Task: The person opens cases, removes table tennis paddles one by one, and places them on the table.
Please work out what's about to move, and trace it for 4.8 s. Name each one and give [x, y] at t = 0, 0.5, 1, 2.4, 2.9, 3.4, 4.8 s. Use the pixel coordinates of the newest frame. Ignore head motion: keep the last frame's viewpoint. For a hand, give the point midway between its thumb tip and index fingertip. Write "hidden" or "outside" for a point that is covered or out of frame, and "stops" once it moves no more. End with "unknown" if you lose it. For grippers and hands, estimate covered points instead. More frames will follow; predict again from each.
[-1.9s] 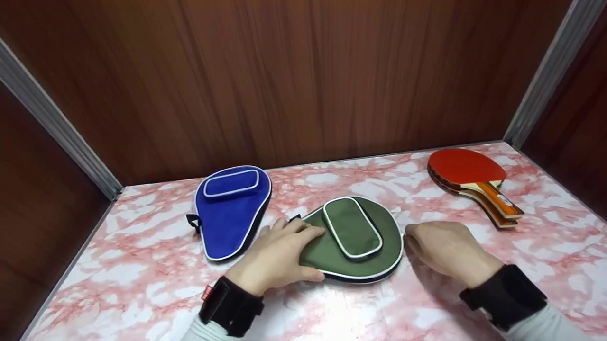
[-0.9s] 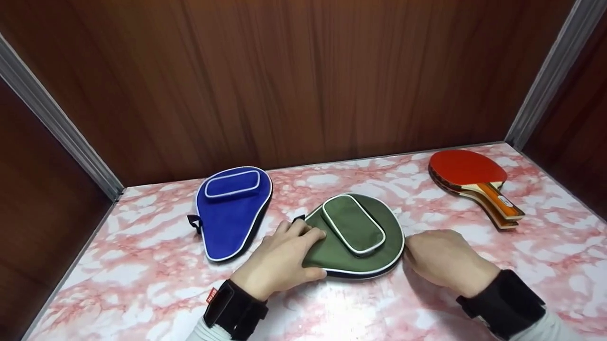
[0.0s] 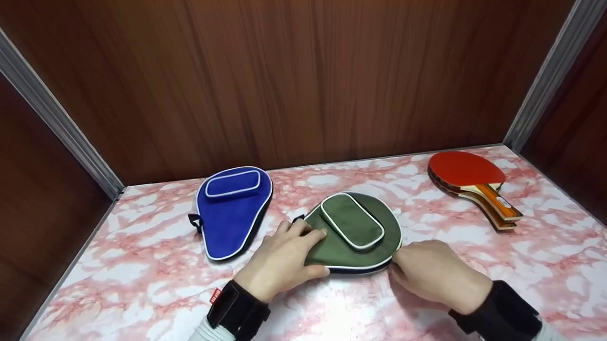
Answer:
green paddle case: [349, 234] [347, 230] [349, 230] [340, 228] [337, 224] stops
left hand: [332, 247] [345, 254] [346, 257] [350, 252] [356, 254] [354, 249] unknown
right hand: [399, 264] [408, 231] [404, 239] [378, 260] [386, 249] [387, 261] [366, 304]

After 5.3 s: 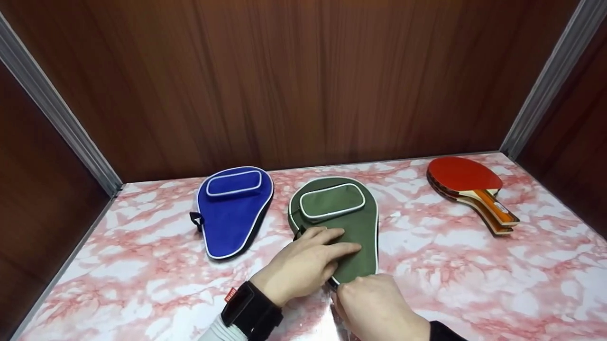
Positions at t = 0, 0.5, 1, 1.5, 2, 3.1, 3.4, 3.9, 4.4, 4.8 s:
green paddle case: [338, 225] [337, 224] [338, 224] [339, 219] [339, 222] [335, 214] [326, 217] [301, 225] [294, 230] [295, 243]
red paddle with blue-striped handle: hidden hidden hidden hidden hidden [375, 213] [375, 213] [375, 213] [375, 213] [346, 215]
left hand: [352, 249] [351, 249] [348, 251] [372, 235] [376, 240] [340, 236] [325, 238] [284, 219] [264, 244] [277, 263]
right hand: [348, 302] [340, 295] [384, 267] [395, 234] [393, 238] [383, 243] [378, 243] [373, 255] [372, 249] [347, 256]

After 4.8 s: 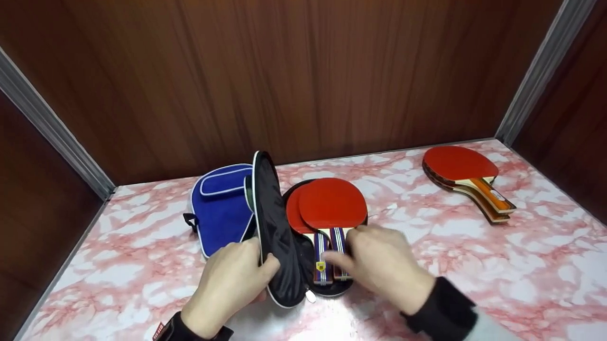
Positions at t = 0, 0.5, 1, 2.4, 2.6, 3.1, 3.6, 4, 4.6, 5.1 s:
green paddle case: [290, 241] [295, 241] [296, 243] stops
red paddle with blue-striped handle: [334, 214] [334, 212] [332, 213] [382, 176] [385, 178] [382, 182] [380, 184] [381, 184] [374, 187] [374, 187]
right hand: [344, 251] [359, 249] [362, 241] [411, 194] [411, 195] [410, 207] [409, 210] [409, 211] [407, 204] [340, 243]

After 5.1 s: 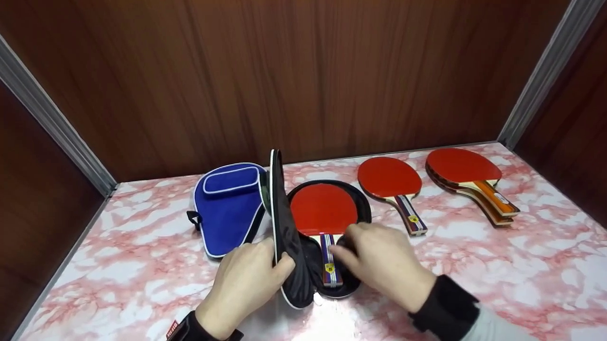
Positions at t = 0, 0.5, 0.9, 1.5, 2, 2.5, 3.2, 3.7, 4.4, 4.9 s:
green paddle case: [305, 241] [302, 241] [303, 240] [305, 243] [312, 243] [316, 238] stops
red paddle with blue-striped handle: [323, 220] [323, 219] [323, 218] [323, 218] [331, 212] [349, 188] [396, 174] stops
right hand: [345, 243] [331, 255] [332, 258] [343, 254] [360, 242] [379, 214] [414, 203] [412, 207] stops

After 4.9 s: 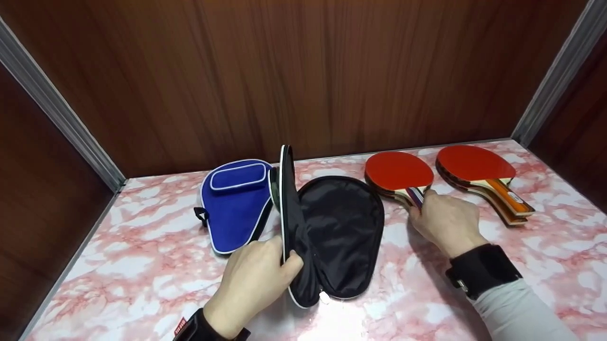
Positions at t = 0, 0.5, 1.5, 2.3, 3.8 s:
green paddle case: [324, 233] [327, 234] [345, 220] [346, 228] [328, 198]
left hand: [292, 258] [297, 258] [361, 244] [373, 254] [352, 238]
right hand: [427, 206] [427, 208] [425, 216] [427, 215] [403, 200]

